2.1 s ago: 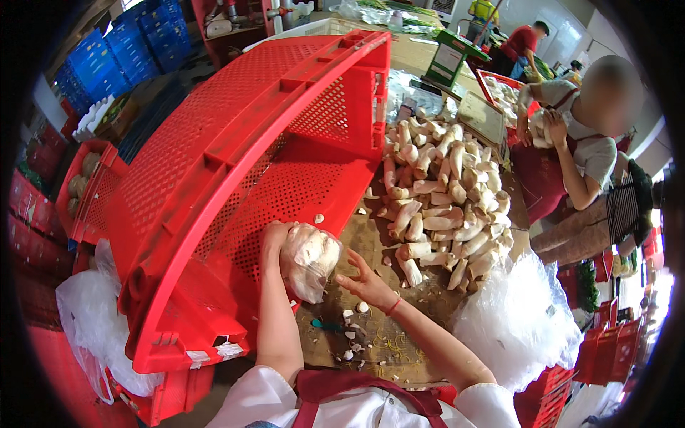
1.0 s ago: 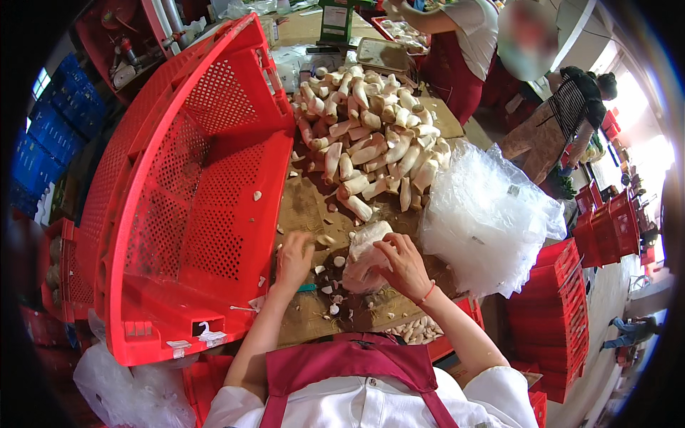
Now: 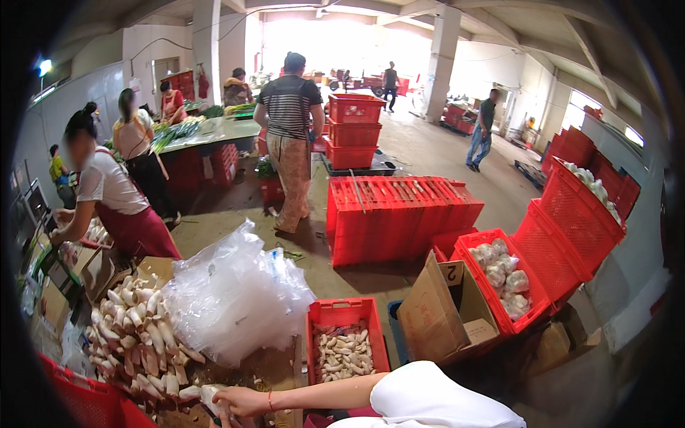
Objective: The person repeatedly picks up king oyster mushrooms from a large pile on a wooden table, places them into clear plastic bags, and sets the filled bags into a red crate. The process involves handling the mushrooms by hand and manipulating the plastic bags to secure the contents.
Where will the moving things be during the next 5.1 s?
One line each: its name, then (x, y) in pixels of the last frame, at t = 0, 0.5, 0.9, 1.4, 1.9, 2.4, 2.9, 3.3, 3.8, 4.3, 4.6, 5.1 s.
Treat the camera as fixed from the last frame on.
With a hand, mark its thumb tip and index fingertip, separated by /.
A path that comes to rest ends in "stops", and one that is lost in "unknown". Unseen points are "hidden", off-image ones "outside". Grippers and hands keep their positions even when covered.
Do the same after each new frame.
clear plastic bag of mushrooms: (214, 400) (232, 406) (241, 397) (244, 403) (243, 402) (241, 401) (233, 401) (237, 407) (255, 423) (255, 420) (254, 426) (255, 427)
small teal-handled knife: outside (221, 424) (218, 409) (235, 406) (234, 408) outside outside outside stops
left hand: (222, 410)/(226, 409) (214, 417)/(209, 411) (225, 416)/(235, 416) (246, 411)/(247, 411) (246, 412)/(245, 415) (248, 421)/(245, 421) outside (235, 406)/(247, 404) (252, 427)/outside outside (217, 423)/(225, 424) outside
right hand: (230, 407)/(216, 401) (229, 404)/(226, 399) (240, 388)/(244, 390) (242, 388)/(247, 390) (239, 389)/(244, 391) (238, 388)/(240, 392) (233, 400)/(233, 395) (257, 416)/(246, 414) (260, 419)/(234, 420) (256, 410)/(235, 408) (254, 418)/(235, 415) (252, 415)/(237, 414)

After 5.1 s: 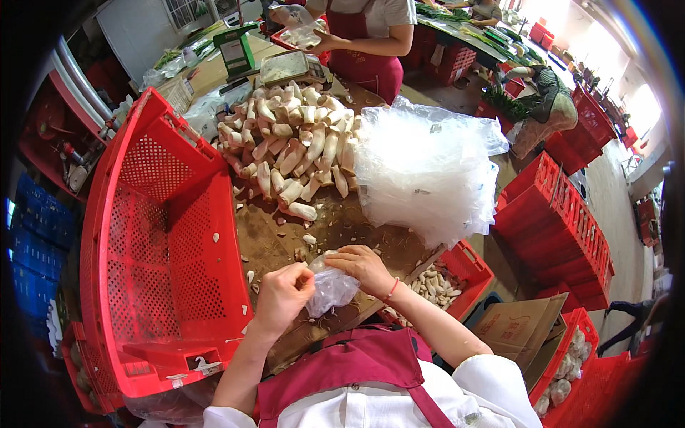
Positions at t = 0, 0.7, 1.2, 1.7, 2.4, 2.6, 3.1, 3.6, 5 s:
clear plastic bag of mushrooms: (330, 286) (328, 276) (334, 257) (337, 257) (308, 223) (323, 203) (467, 159) hidden hidden
slender king oyster mushroom: hidden hidden hidden hidden hidden hidden (315, 246) (312, 245) (392, 264)
left hand: (312, 280)/(310, 279) (288, 281)/(284, 255) (295, 281)/(283, 269) (316, 289)/(307, 296) (269, 199)/(258, 219) (270, 215)/(271, 217) (307, 285)/(296, 264) (309, 257)/(303, 249) (327, 243)/(318, 244)
right hand: (340, 275)/(329, 262) (342, 267)/(330, 254) (366, 235)/(371, 228) (359, 276)/(370, 276) (310, 188)/(325, 155) (332, 160)/(331, 156) (489, 138)/(490, 108) (432, 168)/(430, 153) (402, 263)/(391, 278)

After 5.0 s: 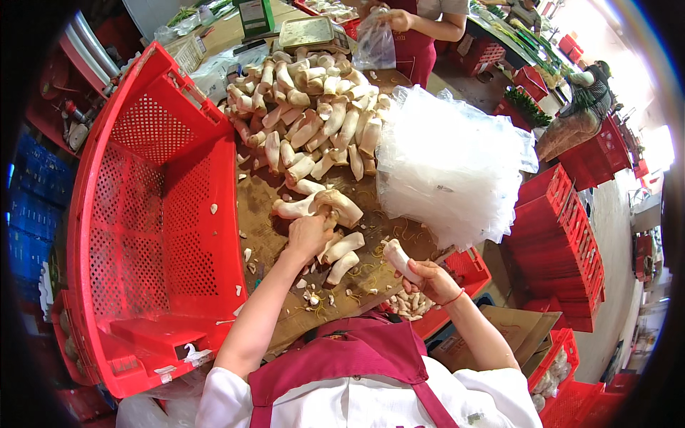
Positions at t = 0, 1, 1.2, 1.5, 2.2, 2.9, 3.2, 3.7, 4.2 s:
small teal-handled knife: (255, 291) (255, 291) (255, 291) (255, 291) (255, 291) (255, 291) (255, 291) (262, 286) (331, 271)
slender king oyster mushroom: (400, 260) (438, 284) hidden hidden hidden hidden hidden hidden hidden
thick king oyster mushroom: (339, 205) (339, 205) (339, 205) (339, 205) (339, 205) (337, 217) (351, 250) (346, 275) (332, 291)
left hand: (333, 226)/(323, 226) (309, 232)/(306, 226) (307, 230)/(310, 224) (310, 235)/(306, 223) (312, 260)/(311, 248) (333, 225)/(335, 211) (360, 271)/(345, 252) (262, 291)/(254, 288) (317, 280)/(321, 270)
right hand: (412, 261)/(398, 274) (445, 287)/(446, 272) (431, 260)/(429, 251) (363, 270)/(356, 258) (384, 277)/(381, 258) (374, 247)/(363, 243) (352, 256)/(350, 247) (360, 267)/(351, 265) (346, 274)/(345, 277)

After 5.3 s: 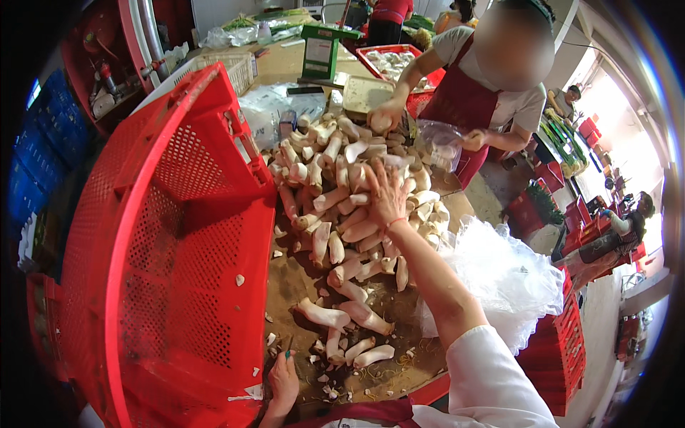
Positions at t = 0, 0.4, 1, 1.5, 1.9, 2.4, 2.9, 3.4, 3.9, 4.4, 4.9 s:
small teal-handled knife: (289, 351) (289, 350) (291, 347) (301, 344) (312, 340) (331, 352) (314, 356) (336, 363) (282, 352) (290, 353) (340, 360)
curved king oyster mushroom: (366, 317) (366, 317) (357, 311) (361, 309) (362, 327) (360, 356) (403, 363) (414, 371) hidden hidden hidden
left hand: (290, 359)/(291, 355) (291, 358)/(291, 354) (291, 352)/(290, 347) (304, 344)/(303, 340) (315, 342)/(316, 335) (331, 355)/(329, 348) (317, 357)/(317, 352) (339, 366)/(337, 360) (281, 355)/(277, 351) (290, 356)/(288, 351) (328, 367)/(330, 357)
right hand: (362, 195)/(365, 165) (378, 179)/(378, 156) (362, 320)/(369, 311) (362, 309)/(364, 300) (368, 328)/(354, 319) (360, 359)/(357, 342) (393, 368)/(399, 351) (405, 376)/(424, 368) (371, 370)/(372, 356) (357, 348)/(360, 340) (350, 361)/(355, 357)

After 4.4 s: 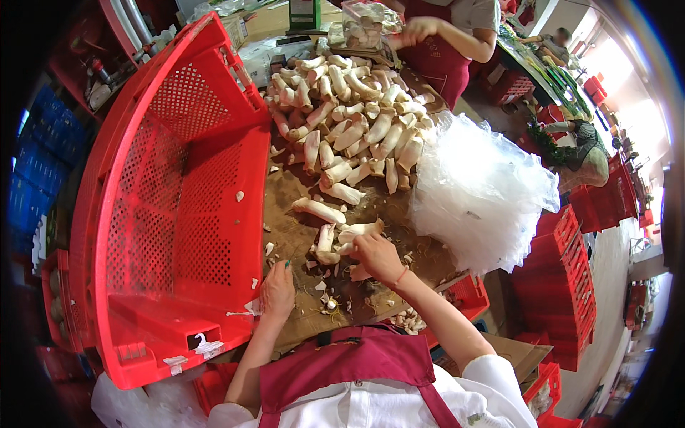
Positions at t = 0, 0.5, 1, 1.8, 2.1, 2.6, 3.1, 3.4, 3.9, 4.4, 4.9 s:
small teal-handled knife: (288, 263) (334, 260) (317, 269) (295, 279) hidden hidden hidden (292, 283) stops
curved king oyster mushroom: hidden hidden hidden hidden hidden hidden (378, 257) (404, 249) (411, 238) (396, 244) (363, 156)
thin king oyster mushroom: (348, 247) (346, 256) (341, 267) (355, 268) (363, 269) (353, 257) hidden hidden hidden hidden hidden
plump king oyster mushroom: (361, 230) (361, 230) (361, 230) (361, 230) (361, 230) (355, 234) (360, 253) (378, 241) (386, 235) (369, 243) (328, 238)
long king oyster mushroom: (319, 210) (319, 210) (319, 210) (319, 210) (319, 210) (319, 210) (319, 210) (328, 210) (336, 222) hidden hidden
short king oyster mushroom: (325, 239) (325, 239) (325, 239) (325, 239) (325, 239) (325, 242) (306, 225) (314, 226) (327, 228) (335, 223) (298, 231)
left hand: (288, 267)/(287, 264) (323, 271)/(324, 259) (295, 268)/(297, 256) (287, 274)/(287, 272) (312, 261)/(303, 249) (330, 249)/(324, 249) (312, 238)/(307, 226) (319, 218)/(324, 202) (340, 235)/(327, 230) (365, 242)/(365, 234) (325, 240)/(323, 233)
right hand: (355, 256)/(356, 247) (344, 260)/(350, 259) (343, 272)/(355, 274) (354, 279)/(362, 269) (378, 274)/(376, 264) (368, 257)/(367, 247) (369, 270)/(363, 257) (415, 248)/(374, 241) (424, 232)/(378, 230) (406, 236)/(363, 239) (365, 153)/(356, 155)

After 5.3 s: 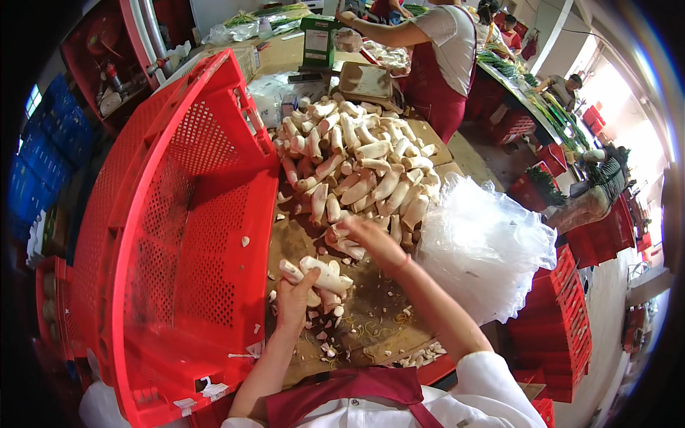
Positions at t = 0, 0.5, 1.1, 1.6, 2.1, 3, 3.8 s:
small teal-handled knife: (297, 332) (297, 332) (297, 332) (297, 332) (297, 332) (297, 332) (317, 332)
plump king oyster mushroom: (324, 276) (337, 270) (341, 278) (329, 181) (377, 129) hidden hidden
short king oyster mushroom: (291, 272) (325, 254) (329, 275) (315, 184) hidden hidden hidden
tapered king oyster mushroom: (347, 246) (378, 284) (454, 345) hidden hidden hidden hidden
left hand: (316, 270)/(317, 268) (345, 257)/(343, 257) (345, 287)/(332, 284) (335, 195)/(327, 187) (382, 140)/(373, 122) (282, 335)/(278, 339) (307, 319)/(302, 323)
right hand: (345, 219)/(339, 226) (389, 277)/(379, 275) (450, 344)/(453, 332) (372, 329)/(369, 321) (377, 330)/(375, 323) (314, 299)/(318, 278) (415, 341)/(416, 329)

